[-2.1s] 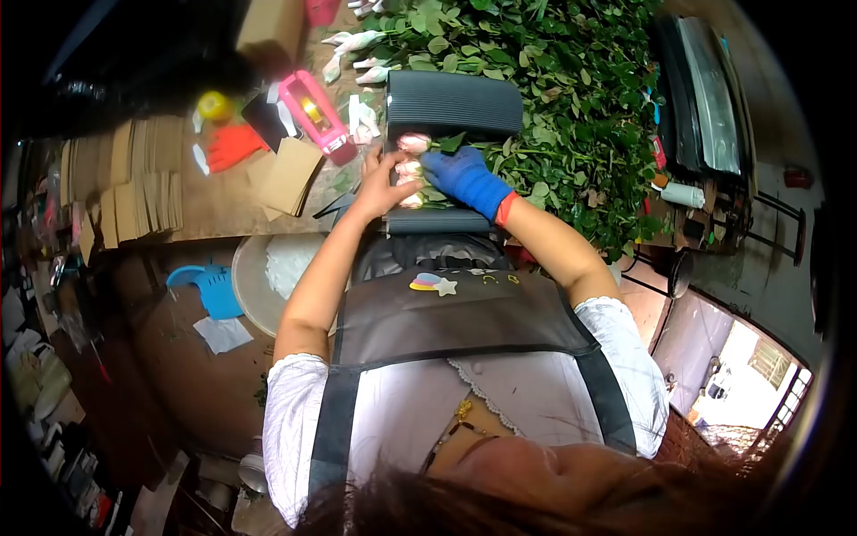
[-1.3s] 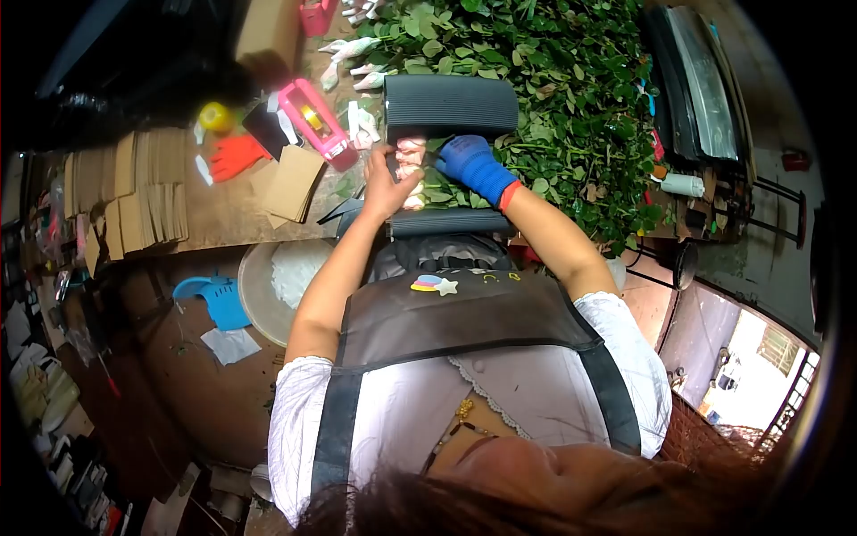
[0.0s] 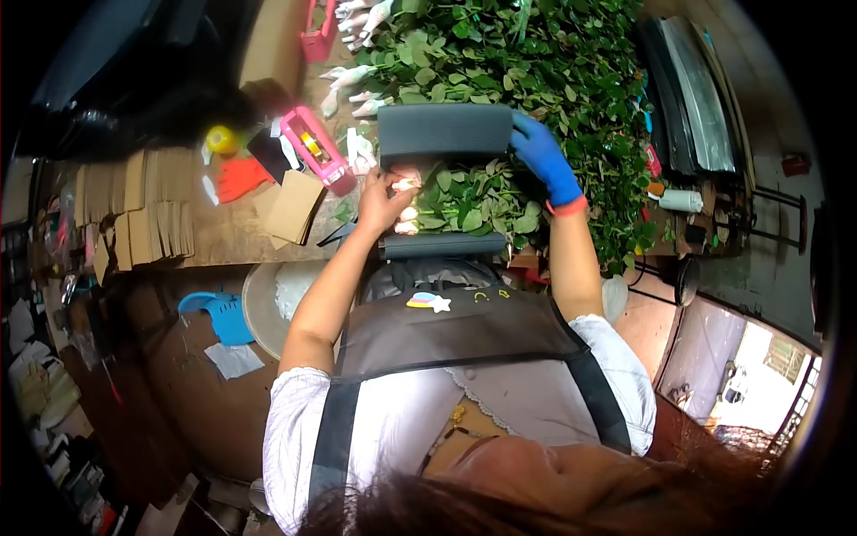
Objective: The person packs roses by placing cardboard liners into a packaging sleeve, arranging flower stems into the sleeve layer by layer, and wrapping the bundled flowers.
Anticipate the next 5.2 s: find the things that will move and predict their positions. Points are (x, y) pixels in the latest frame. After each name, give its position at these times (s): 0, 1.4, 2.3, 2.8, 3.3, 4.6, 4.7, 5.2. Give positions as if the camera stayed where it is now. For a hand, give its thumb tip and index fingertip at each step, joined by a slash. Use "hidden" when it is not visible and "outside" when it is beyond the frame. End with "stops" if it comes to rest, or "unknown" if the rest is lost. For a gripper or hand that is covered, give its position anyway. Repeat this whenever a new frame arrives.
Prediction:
black corrugated wrapping sleeve: (445, 158) (449, 176) (455, 178) (447, 181) stops
brown cardboard liner: (295, 205) (283, 209) (427, 197) (416, 200) (419, 198) (427, 184) stops
long-stemmed rose: hidden hidden hidden hidden hidden (513, 222) (530, 213) (527, 200)
left hand: (413, 194)/(399, 179) (427, 201)/(438, 174) (430, 218)/(434, 180) (405, 209)/(412, 199) (416, 208)/(416, 201) (422, 225)/(417, 193) (424, 231)/(428, 197) (412, 229)/(424, 212)
right hand: (507, 129)/(500, 112) (303, 220)/(284, 208) (433, 202)/(442, 211) (427, 205)/(445, 209) (484, 55)/(484, 41) (556, 232)/(550, 218) (557, 221)/(554, 205) (563, 204)/(547, 182)

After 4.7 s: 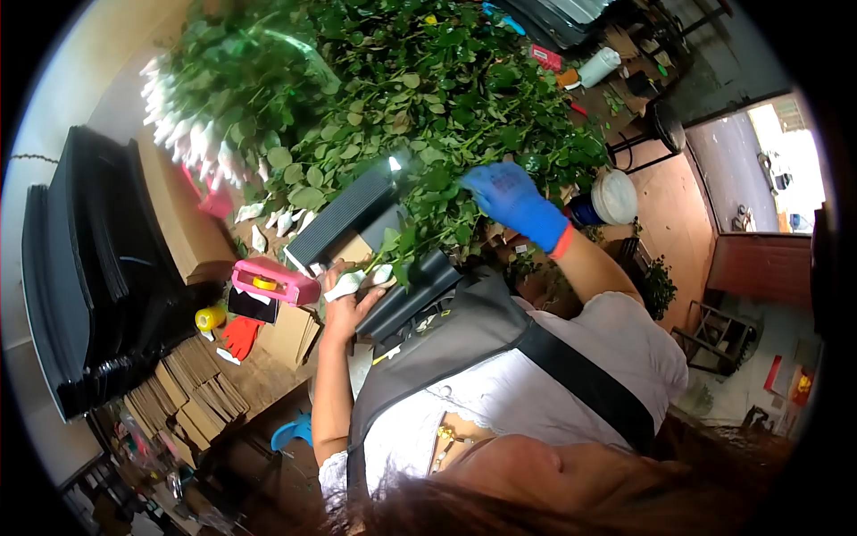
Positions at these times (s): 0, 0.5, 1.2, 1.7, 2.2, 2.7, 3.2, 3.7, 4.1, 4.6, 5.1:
long-stemmed rose: (449, 214) (434, 209) (428, 229) (454, 194) (445, 215) (445, 215) hidden hidden hidden hidden hidden
long-stemmed rose: hidden hidden hidden hidden (365, 135) (337, 100) (442, 197) (440, 202) (440, 202) hidden hidden
long-stemmed rose: hidden hidden hidden hidden hidden hidden hidden (387, 153) (350, 117) (439, 196) (431, 195)
left hand: (380, 293)/(363, 267) (368, 299)/(368, 280) (377, 297)/(369, 279) (377, 294)/(364, 273) (380, 295)/(367, 259) (370, 282)/(366, 273) (368, 280)/(336, 249) (367, 279)/(355, 260) (361, 268)/(356, 260) (362, 267)/(336, 248) (363, 266)/(339, 250)
right hand: (477, 201)/(465, 189) (469, 184)/(438, 181) (454, 208)/(434, 206) (500, 163)/(475, 157) (389, 114)/(377, 103) (396, 79)/(384, 65) (492, 175)/(482, 168) (437, 138)/(419, 126) (389, 94)/(364, 92) (483, 176)/(463, 172) (366, 107)/(361, 101)

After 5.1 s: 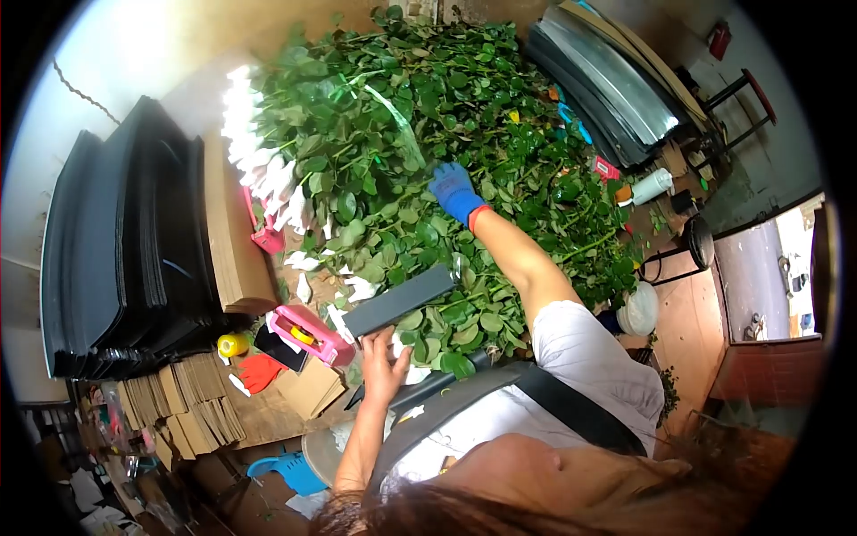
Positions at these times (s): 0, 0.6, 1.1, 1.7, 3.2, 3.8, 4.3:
long-stemmed rose: (415, 212) (412, 201) (464, 281) (432, 319) (465, 304) stops
white foam bud nets: hidden hidden hidden (364, 344) (349, 358) (355, 364) (376, 378)
left hand: (410, 351)/(391, 330) (409, 350)/(391, 329) (408, 350)/(388, 328) (409, 345)/(393, 331) (345, 358)/(352, 363) (341, 363)/(350, 369) (367, 372)/(374, 380)
right hand: (440, 192)/(436, 184) (473, 182)/(465, 172) (544, 259)/(528, 249) (396, 356)/(392, 337) (415, 330)/(421, 313) (421, 339)/(420, 316) (429, 347)/(416, 314)

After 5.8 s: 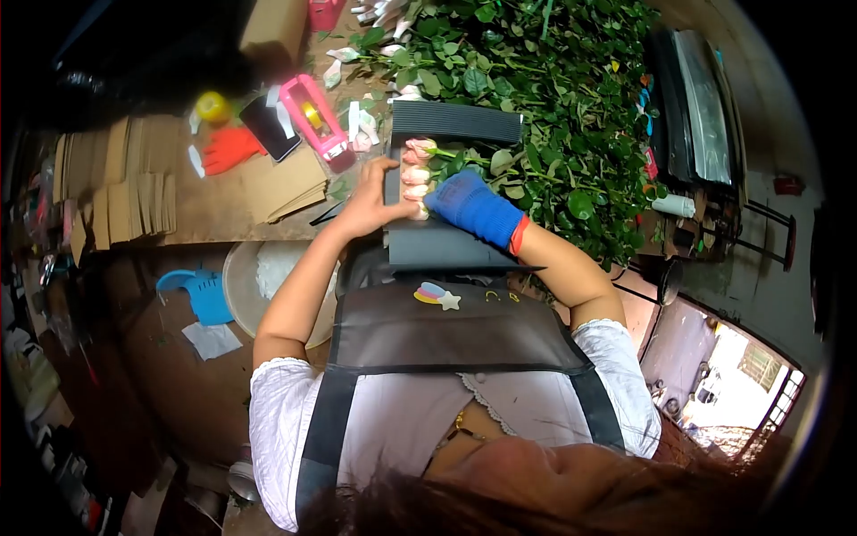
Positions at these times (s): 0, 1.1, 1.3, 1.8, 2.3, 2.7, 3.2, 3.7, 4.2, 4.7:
black corrugated wrapping sleeve: (453, 188) (453, 188) (453, 188) (453, 188) (453, 188) (453, 188) (462, 175) (453, 166) stops
brown cardboard liner: (288, 185) (288, 185) (288, 185) (288, 185) (288, 185) (288, 185) (288, 185) (288, 185) (269, 187) (272, 169)
left hand: (414, 207)/(395, 161) (419, 195)/(408, 164) (422, 183)/(409, 171) (423, 179)/(406, 150) (423, 171)/(408, 160) (421, 171)/(404, 158) (409, 161)/(411, 151) (445, 200)/(450, 154) (438, 187)/(452, 154) (440, 194)/(450, 156)
right hand: (442, 204)/(444, 203) (436, 187)/(443, 183) (436, 186)/(438, 170) (430, 172)/(441, 164) (446, 167)/(436, 148) (476, 175)/(469, 159) (479, 232)/(471, 210) (462, 201)/(471, 179) (301, 201)/(279, 180) (291, 160)/(290, 153)

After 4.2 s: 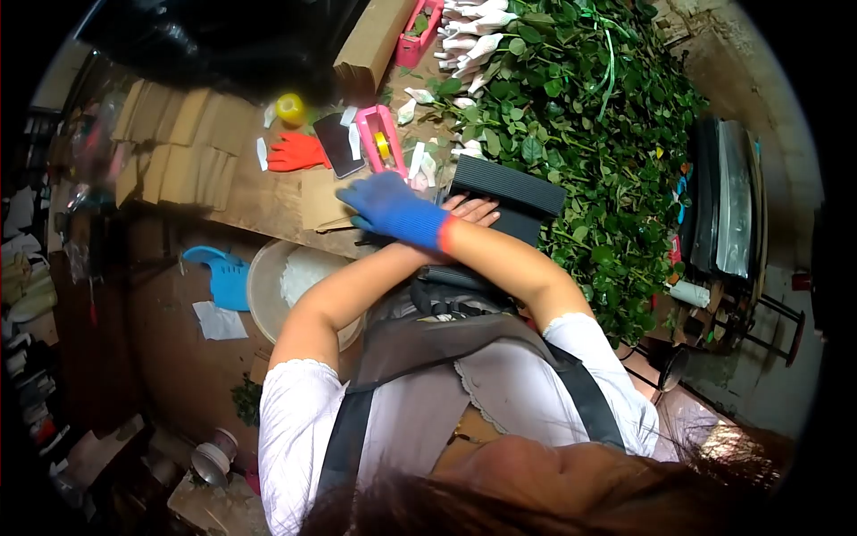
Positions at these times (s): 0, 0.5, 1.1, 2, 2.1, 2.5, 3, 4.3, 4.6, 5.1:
brown cardboard liner: (329, 200) (340, 185) (470, 232) (480, 229) (479, 229) (481, 219) stops
long-stemmed rose: hidden hidden hidden (538, 135) (555, 163) (522, 268) (537, 286) (522, 286) stops
long-stemmed rose: hidden hidden hidden hidden hidden hidden hidden (575, 235) (565, 268) (575, 274)
left hand: (480, 240)/(498, 213) (481, 247)/(497, 214) (453, 226)/(465, 206) (467, 245)/(474, 235) (466, 246)/(473, 236) (457, 269)/(476, 203) (463, 266)/(471, 249) (454, 260)/(466, 236) (464, 269)/(480, 226) (473, 250)/(476, 234)
right hand: (357, 221)/(342, 196) (361, 183)/(361, 176) (494, 233)/(500, 236) (563, 137)/(564, 122) (589, 167)/(586, 147) (599, 294)/(599, 285) (593, 291)/(597, 283) (611, 235)/(595, 219) (597, 286)/(584, 275) (595, 221)/(592, 207)

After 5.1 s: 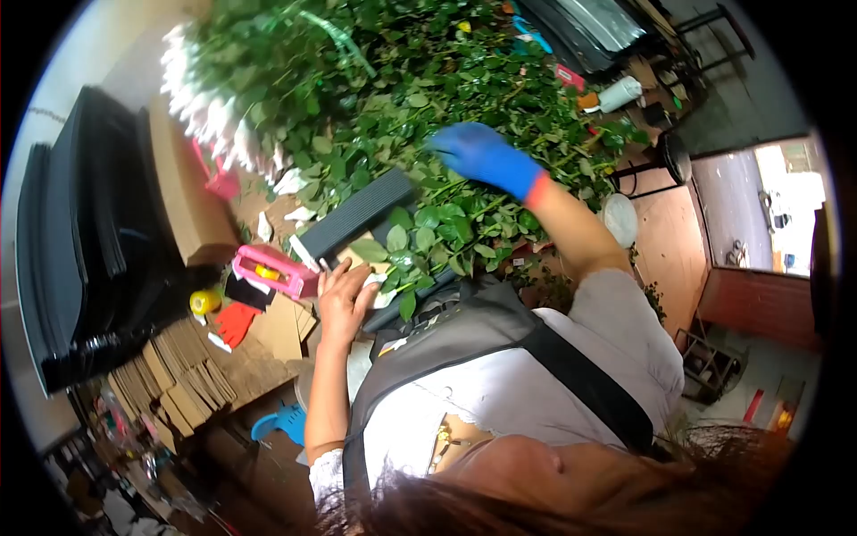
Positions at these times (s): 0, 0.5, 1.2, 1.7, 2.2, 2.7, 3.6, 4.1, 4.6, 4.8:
long-stemmed rose: hidden (382, 158) (456, 216) (453, 218) hidden hidden hidden hidden hidden hidden
long-stemmed rose: hidden hidden hidden (377, 138) (402, 204) (442, 206) (437, 197) hidden hidden hidden
long-stemmed rose: hidden hidden hidden hidden hidden hidden (347, 101) (447, 200) (434, 206) (426, 195)
left hand: (376, 287)/(368, 272) (372, 286)/(367, 277) (377, 283)/(365, 263) (368, 270)/(362, 269) (369, 278)/(353, 258) (367, 270)/(351, 248) (368, 269)/(352, 246) (368, 279)/(349, 247) (366, 273)/(346, 250) (364, 267)/(341, 256)
right hand: (444, 158)/(430, 150) (466, 112)/(431, 104) (506, 195)/(499, 188) (391, 132)/(377, 122) (461, 156)/(424, 155) (477, 187)/(466, 185) (399, 83)/(384, 72) (491, 192)/(471, 172) (373, 246)/(376, 226) (371, 239)/(382, 226)

